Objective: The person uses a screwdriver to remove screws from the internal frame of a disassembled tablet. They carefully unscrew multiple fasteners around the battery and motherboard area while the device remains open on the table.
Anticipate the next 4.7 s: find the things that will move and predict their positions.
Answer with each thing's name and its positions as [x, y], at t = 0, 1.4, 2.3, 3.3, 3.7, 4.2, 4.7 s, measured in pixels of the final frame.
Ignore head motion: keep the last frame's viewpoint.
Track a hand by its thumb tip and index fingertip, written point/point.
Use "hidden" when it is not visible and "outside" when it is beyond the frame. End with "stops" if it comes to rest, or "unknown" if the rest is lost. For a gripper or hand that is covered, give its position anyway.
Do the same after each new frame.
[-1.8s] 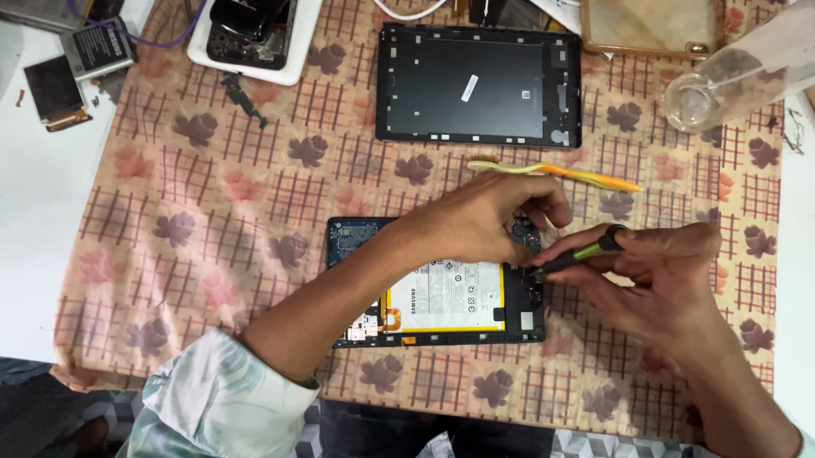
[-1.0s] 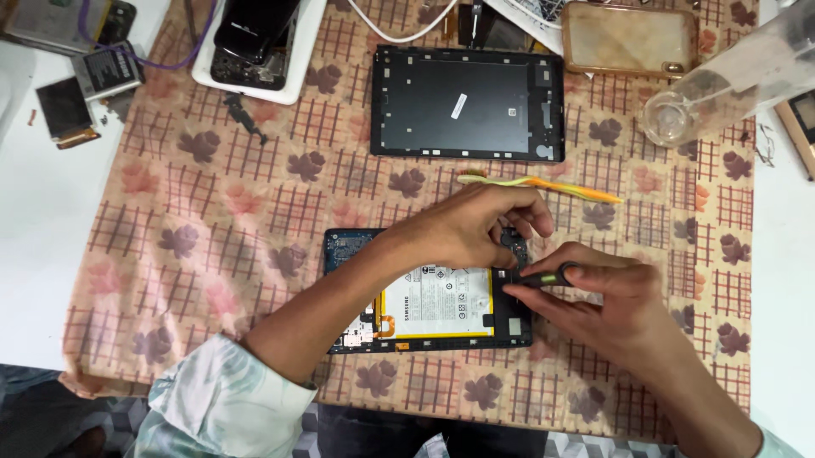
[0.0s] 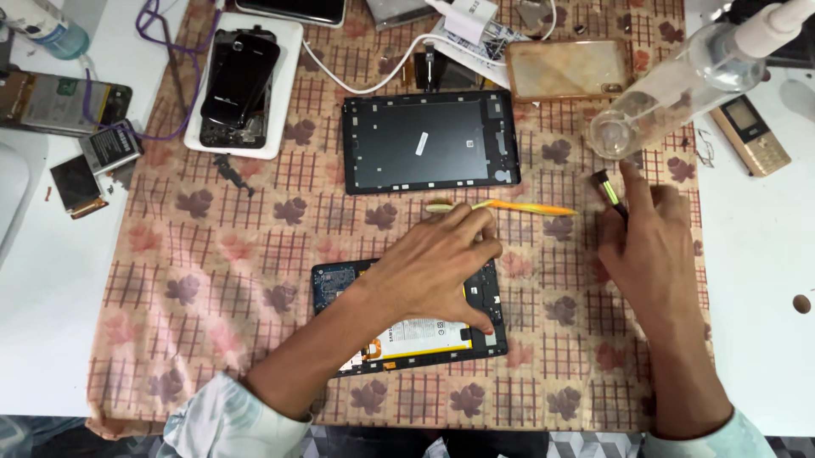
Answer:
black and green screwdriver: [615, 202] [570, 239] [555, 238] [545, 238] [603, 196] [531, 216] [531, 216]
yellow and orange toothbrush: [500, 205] [500, 205] [500, 205] [500, 205] [500, 205] [540, 198] [500, 309]
left hand: [483, 334]/[484, 255] [483, 322]/[485, 212] [481, 323]/[484, 209] [485, 323]/[484, 215] [490, 318]/[489, 221] [450, 267]/[450, 242] [448, 282]/[439, 256]
right hand: [614, 217]/[624, 165] [565, 239]/[565, 231] [555, 233]/[551, 228] [561, 225]/[572, 218] [610, 202]/[611, 184] [573, 240]/[564, 212] [522, 362]/[509, 316]

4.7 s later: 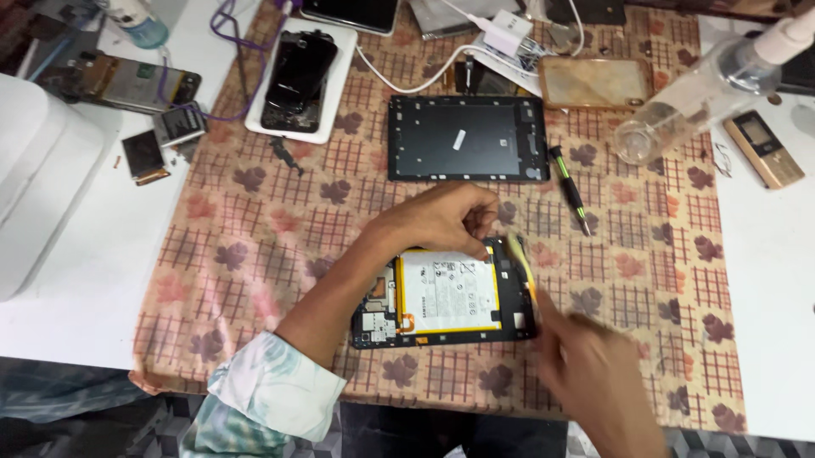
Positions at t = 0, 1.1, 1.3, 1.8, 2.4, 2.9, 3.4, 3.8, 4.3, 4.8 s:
yellow and orange toothbrush: [531, 285] [504, 277] [507, 323] [505, 283] [505, 302] [499, 297] [504, 283] [500, 277] [532, 276] [539, 286]
right hand: [551, 339]/[539, 296] [503, 354]/[513, 313] [513, 371]/[521, 316] [510, 356]/[518, 296] [512, 356]/[516, 302] [508, 354]/[516, 292] [518, 338]/[523, 285] [512, 329]/[514, 283] [545, 327]/[538, 281] [546, 331]/[543, 283]

